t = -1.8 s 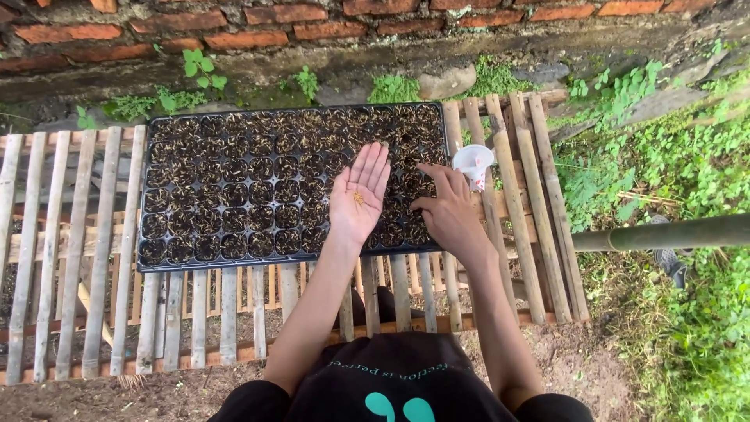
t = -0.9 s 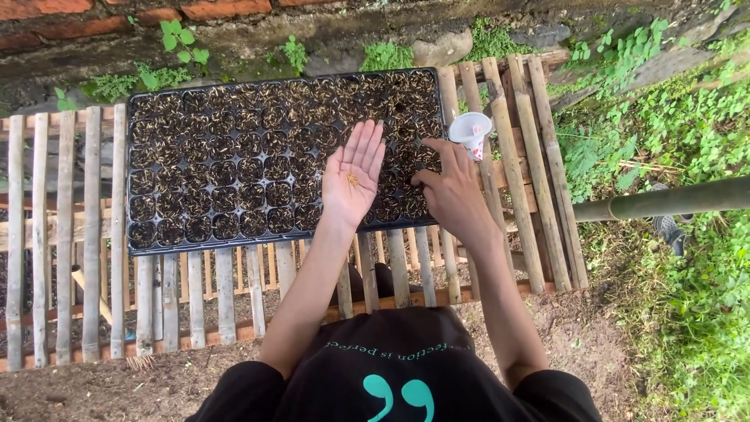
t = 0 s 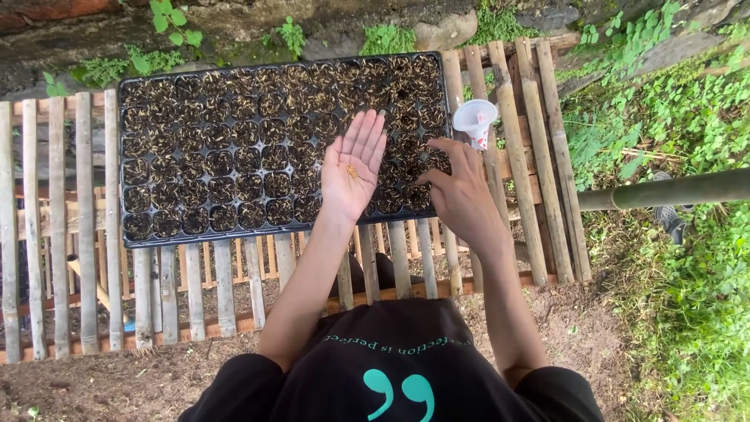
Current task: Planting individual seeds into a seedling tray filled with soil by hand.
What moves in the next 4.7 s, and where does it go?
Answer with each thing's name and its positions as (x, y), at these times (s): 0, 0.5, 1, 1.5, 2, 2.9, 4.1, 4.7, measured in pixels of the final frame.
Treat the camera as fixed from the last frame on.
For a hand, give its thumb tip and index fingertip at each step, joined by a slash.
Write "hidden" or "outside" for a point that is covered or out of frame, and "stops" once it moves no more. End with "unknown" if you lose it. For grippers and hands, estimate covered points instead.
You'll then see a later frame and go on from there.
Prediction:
small pile of yellow seeds: (352, 171) (353, 162) (365, 150) (369, 153) (350, 150) (339, 153) (333, 156) (349, 154)
left hand: (342, 137)/(362, 113) (340, 126)/(365, 101) (334, 114)/(382, 87) (342, 119)/(387, 95) (321, 122)/(358, 90) (312, 122)/(345, 94) (306, 125)/(335, 96) (320, 120)/(354, 89)
right hand: (438, 185)/(422, 186) (416, 154)/(401, 147) (376, 149)/(380, 143) (373, 149)/(378, 146) (380, 121)/(383, 127) (400, 72)/(402, 67) (402, 68)/(403, 65) (373, 120)/(376, 121)

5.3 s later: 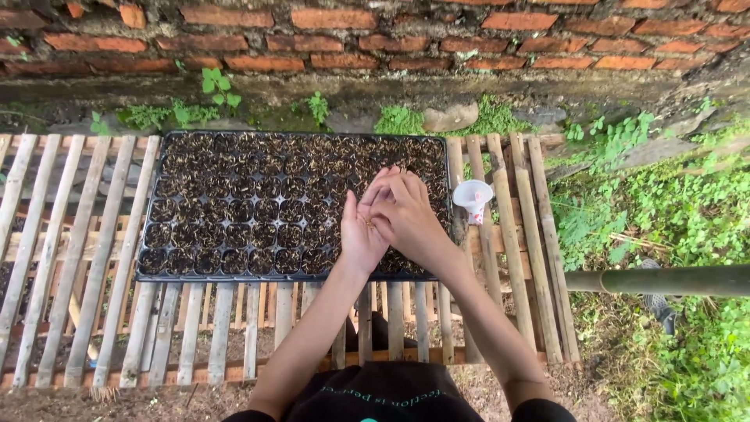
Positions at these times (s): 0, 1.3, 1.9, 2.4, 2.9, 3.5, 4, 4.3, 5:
left hand: (346, 191)/(386, 171) (335, 201)/(368, 179) (334, 198)/(366, 177) (337, 195)/(369, 174) (338, 192)/(380, 171) (339, 194)/(383, 174) (336, 196)/(374, 174) stops
right hand: (372, 219)/(377, 218) (417, 166)/(415, 165) (403, 171)/(408, 166) (415, 171)/(416, 169) (381, 210)/(380, 208) (375, 218)/(378, 215) (415, 190)/(416, 188) stops

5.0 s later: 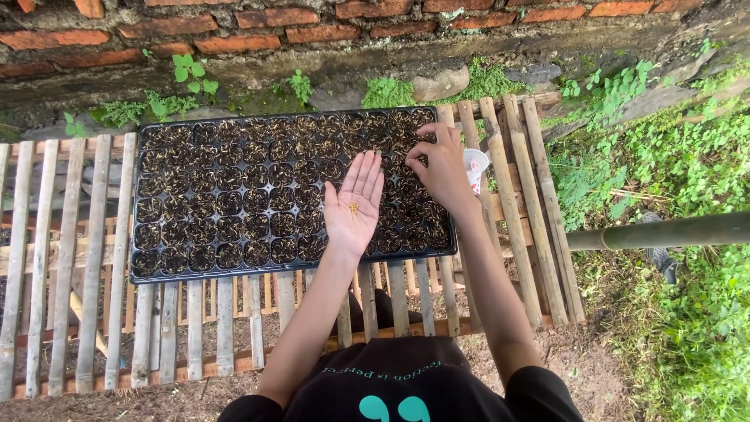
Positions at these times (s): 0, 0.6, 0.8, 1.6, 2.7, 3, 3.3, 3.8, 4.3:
small pile of yellow seeds: (353, 207) (351, 207) (352, 208) (354, 207) (367, 208) (368, 209) (367, 209) (357, 207) (359, 207)
left hand: (326, 181)/(361, 154) (325, 181)/(360, 154) (325, 182)/(360, 154) (328, 179)/(364, 153) (342, 179)/(382, 160) (342, 180)/(382, 161) (341, 179)/(382, 161) (333, 175)/(371, 153) (335, 176)/(373, 154)
right hand: (406, 163)/(406, 162) (411, 170)/(413, 158) (408, 171)/(409, 163) (406, 168)/(407, 165) (373, 206)/(375, 201) (372, 205)/(375, 200) (375, 204)/(378, 199) (415, 181)/(415, 178) (409, 189)/(411, 185)

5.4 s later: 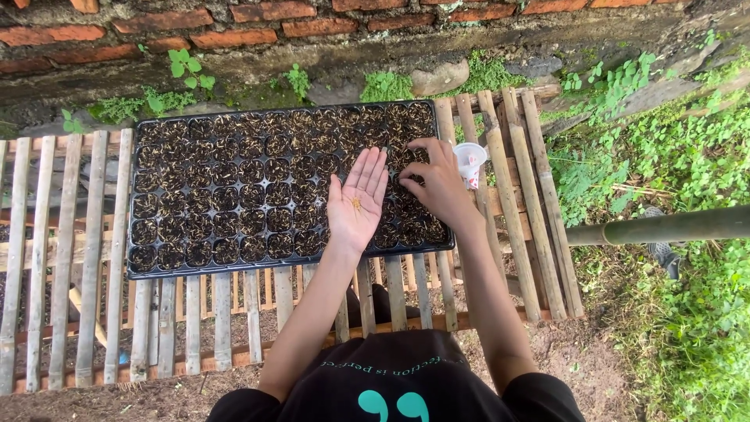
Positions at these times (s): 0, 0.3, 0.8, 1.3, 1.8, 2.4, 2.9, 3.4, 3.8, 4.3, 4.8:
small pile of yellow seeds: (356, 203) (357, 203) (363, 201) (370, 207) (372, 209) (370, 207) (373, 207) (355, 200) stops
left hand: (332, 173)/(367, 149) (333, 171)/(367, 149) (337, 171)/(377, 147) (343, 176)/(384, 157) (345, 175)/(387, 157) (345, 177)/(384, 159) (347, 178)/(386, 160) (328, 170)/(368, 144) stops
right hand: (401, 184)/(401, 180) (406, 185)/(407, 181) (387, 186)/(387, 182) (369, 204)/(374, 199) (374, 202)/(380, 198) (373, 200)/(382, 197) (373, 202)/(382, 198) (406, 196)/(413, 195) (408, 210)/(411, 205) (413, 211)/(413, 202) (407, 208)/(409, 203)

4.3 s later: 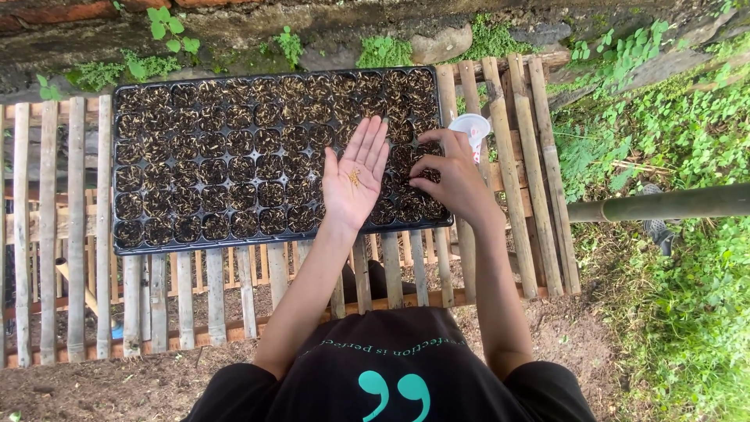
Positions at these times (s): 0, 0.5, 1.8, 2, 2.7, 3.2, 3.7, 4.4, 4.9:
small pile of yellow seeds: (354, 177) (352, 178) (353, 178) (362, 183) (376, 193) (376, 193) (362, 185) stops
left hand: (326, 145)/(367, 119) (323, 145)/(363, 119) (325, 144)/(368, 119) (330, 150)/(376, 122) (348, 157)/(400, 136) (350, 155)/(399, 136) (333, 151)/(376, 126) stops
right hand: (412, 185)/(412, 176) (405, 183)/(407, 178) (405, 171)/(407, 165) (385, 178)/(387, 171) (378, 192)/(384, 188) (382, 191)/(393, 187) (414, 209)/(417, 205) (414, 213)/(415, 207) (407, 213)/(410, 207)

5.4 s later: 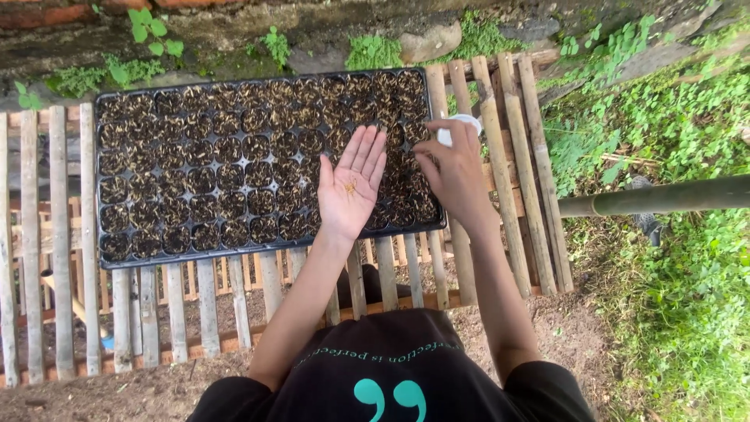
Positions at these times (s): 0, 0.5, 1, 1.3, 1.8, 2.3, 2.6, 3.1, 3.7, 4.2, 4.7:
small pile of yellow seeds: (350, 189) (351, 185) (352, 178) stops
left hand: (320, 152)/(363, 127) (323, 149)/(364, 127) (324, 142)/(366, 118) stops
right hand: (418, 154)/(415, 153) (416, 88)/(412, 90) (413, 90)/(411, 89) (420, 100)/(418, 99) (416, 114)/(415, 115) (419, 112)/(417, 113) (420, 133)/(419, 132) (424, 134)/(419, 136) (422, 161)/(420, 159) (430, 184)/(426, 189) (425, 188)/(422, 187)

